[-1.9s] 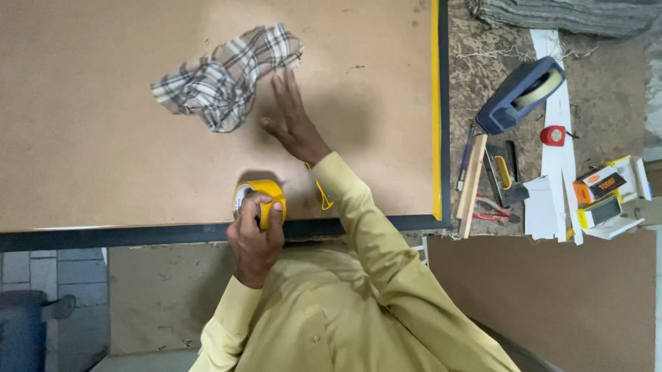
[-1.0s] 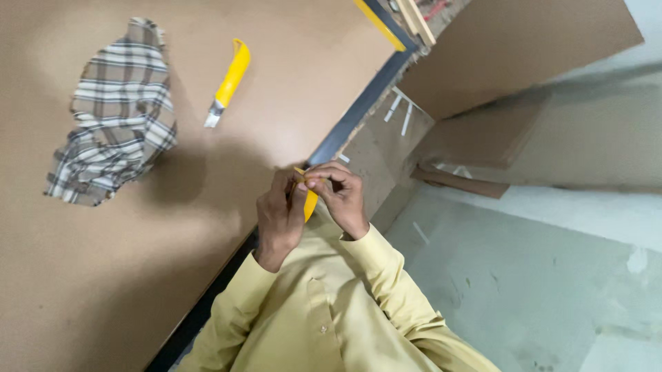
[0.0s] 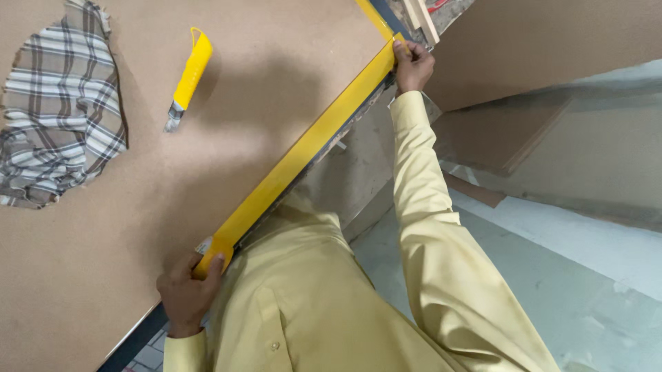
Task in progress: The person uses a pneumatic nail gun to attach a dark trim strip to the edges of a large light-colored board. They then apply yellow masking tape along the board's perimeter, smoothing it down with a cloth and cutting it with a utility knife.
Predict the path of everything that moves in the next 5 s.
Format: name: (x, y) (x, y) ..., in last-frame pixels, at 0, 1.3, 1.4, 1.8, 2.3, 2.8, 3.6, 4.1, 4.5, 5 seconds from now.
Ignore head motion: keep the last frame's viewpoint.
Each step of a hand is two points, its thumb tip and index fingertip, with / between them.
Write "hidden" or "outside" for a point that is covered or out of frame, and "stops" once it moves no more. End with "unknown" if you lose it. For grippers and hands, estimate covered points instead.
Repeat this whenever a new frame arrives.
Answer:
yellow tape roll: (212, 257) (238, 214) (235, 218) (180, 291) (146, 330) (138, 334) outside outside outside outside
left hand: (217, 256)/(201, 252) (247, 216)/(225, 210) (249, 216)/(224, 212) (200, 294)/(180, 276) (154, 323)/(126, 311) (155, 310)/(130, 299) outside outside outside outside
right hand: (398, 36)/(398, 40) (262, 215)/(258, 179) (258, 227)/(250, 192) (263, 222)/(256, 184) (277, 207)/(275, 171) (248, 248)/(227, 219) (226, 275)/(194, 253) (233, 273)/(202, 247) (155, 358)/(105, 352) outside

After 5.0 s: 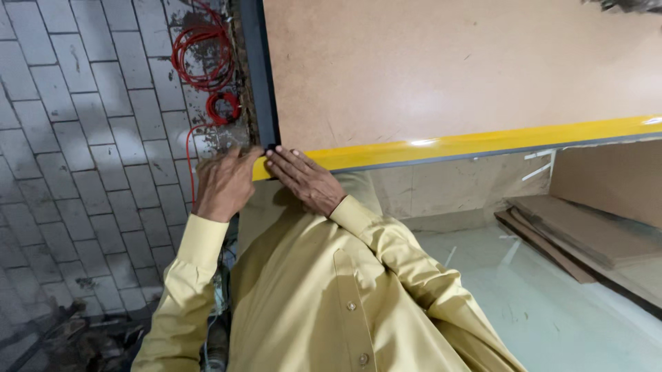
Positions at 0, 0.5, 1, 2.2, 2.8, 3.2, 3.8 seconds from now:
yellow tape roll: (240, 163) (226, 176) (218, 180) (248, 154) (251, 155) (205, 155) (341, 83)
yellow utility knife: outside outside outside (283, 203) (292, 199) (290, 202) (423, 49)
left hand: (245, 171)/(255, 153) (243, 174)/(227, 171) (232, 180)/(218, 174) (265, 151)/(264, 146) (267, 151)/(267, 146) (242, 150)/(243, 145) (364, 114)/(366, 105)
right hand: (295, 188)/(268, 158) (605, 43)/(650, 15) outside (294, 193)/(289, 146) (295, 186)/(300, 147) (286, 191)/(290, 155) (446, 35)/(493, 1)

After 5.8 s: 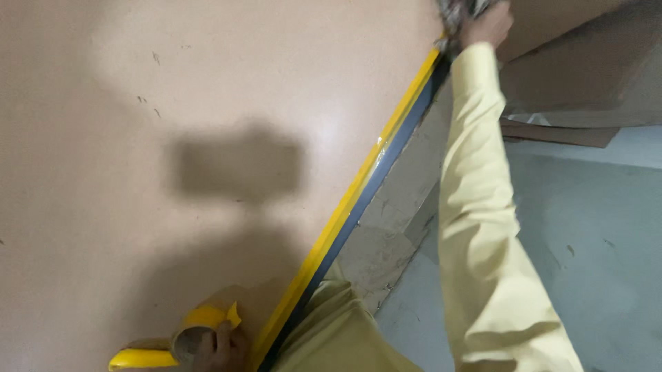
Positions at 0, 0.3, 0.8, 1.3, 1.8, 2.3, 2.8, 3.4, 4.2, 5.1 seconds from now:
yellow tape roll: (201, 334) (199, 319) (155, 331) (167, 338) (135, 365) (134, 361) (138, 366) (191, 340) (244, 258) (239, 286)
plaid cloth: (461, 19) (368, 128) (259, 288) (230, 366) outside outside outside (296, 275) outside outside
left hand: (229, 321)/(228, 317) (228, 313)/(225, 307) (192, 330)/(189, 327) (199, 341)/(203, 334) (178, 362)/(172, 362) (175, 359)/(169, 359) (176, 362)/(173, 364) (229, 338)/(227, 339) (271, 250)/(269, 249) (255, 283)/(249, 284)
right hand: outside (366, 146)/(379, 149) (279, 281)/(293, 269) (236, 359)/(252, 346) outside outside/(265, 370) outside (315, 264)/(305, 248) outside (364, 32)/outside

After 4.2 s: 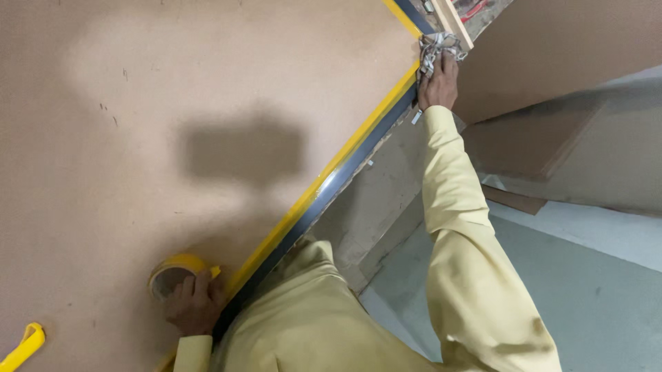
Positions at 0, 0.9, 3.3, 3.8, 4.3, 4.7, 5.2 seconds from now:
yellow tape roll: (179, 280) (170, 304) outside outside outside outside outside
plaid cloth: (440, 50) (311, 61) (94, 322) stops
yellow utility knife: (21, 349) (21, 349) (21, 349) (21, 349) (21, 349) (21, 349) (21, 332)
left hand: (208, 275)/(206, 275) (180, 308)/(174, 309) outside outside outside outside outside
right hand: (427, 67)/(439, 43) (323, 96)/(307, 68) unknown

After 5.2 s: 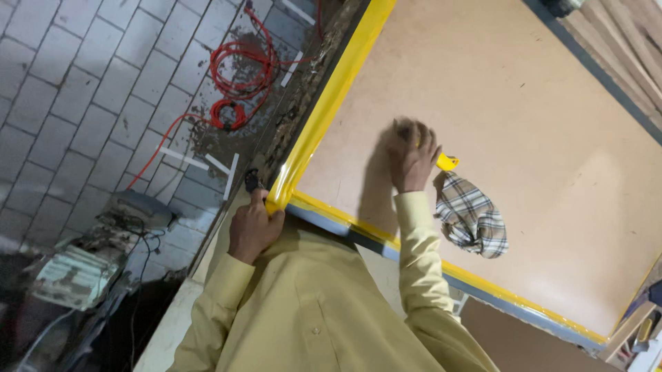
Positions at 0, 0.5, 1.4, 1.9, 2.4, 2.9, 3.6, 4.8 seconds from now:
yellow tape roll: (272, 204) (276, 204) (261, 204) (426, 152) (461, 182) stops
plaid cloth: (471, 215) (471, 215) (471, 215) (481, 224) (510, 220) (348, 91) outside (323, 103)
yellow utility knife: (432, 155) (314, 201) (345, 220) (437, 242) stops
left hand: (279, 210)/(265, 193) (285, 208)/(271, 193) (274, 210)/(267, 194) (422, 181)/(441, 178) (444, 220)/(474, 198) (341, 110)/(336, 94) outside (312, 120)/(328, 113)
right hand: (387, 150)/(407, 126) (317, 204)/(304, 182) (329, 223)/(318, 203) (422, 222)/(443, 206) (489, 224)/(485, 216) (322, 160)/(363, 113) (315, 172)/(358, 124) (328, 156)/(372, 110)

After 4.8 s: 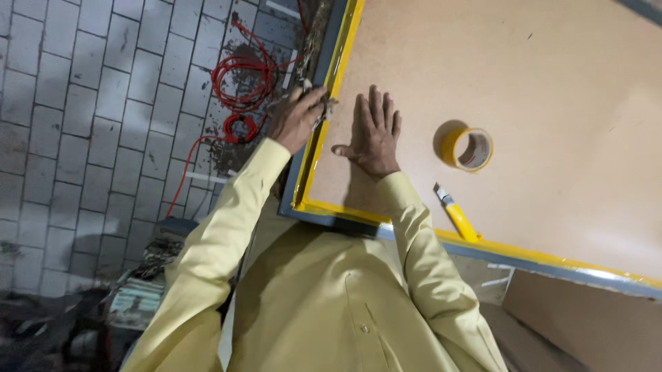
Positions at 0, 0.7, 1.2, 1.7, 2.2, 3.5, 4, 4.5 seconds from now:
yellow tape roll: (468, 148) (468, 148) (468, 148) (468, 148) (455, 146) (576, 156) (617, 1) (622, 6)
plaid cloth: (312, 101) (339, 36) outside outside (515, 213) (549, 190) hidden hidden
left hand: (307, 120)/(322, 109) (335, 27)/(329, 30) unknown
right hand: (330, 153)/(364, 96) (326, 162)/(358, 106) (317, 173)/(345, 120) (338, 152)/(375, 109) (494, 220)/(513, 209) outside outside unknown

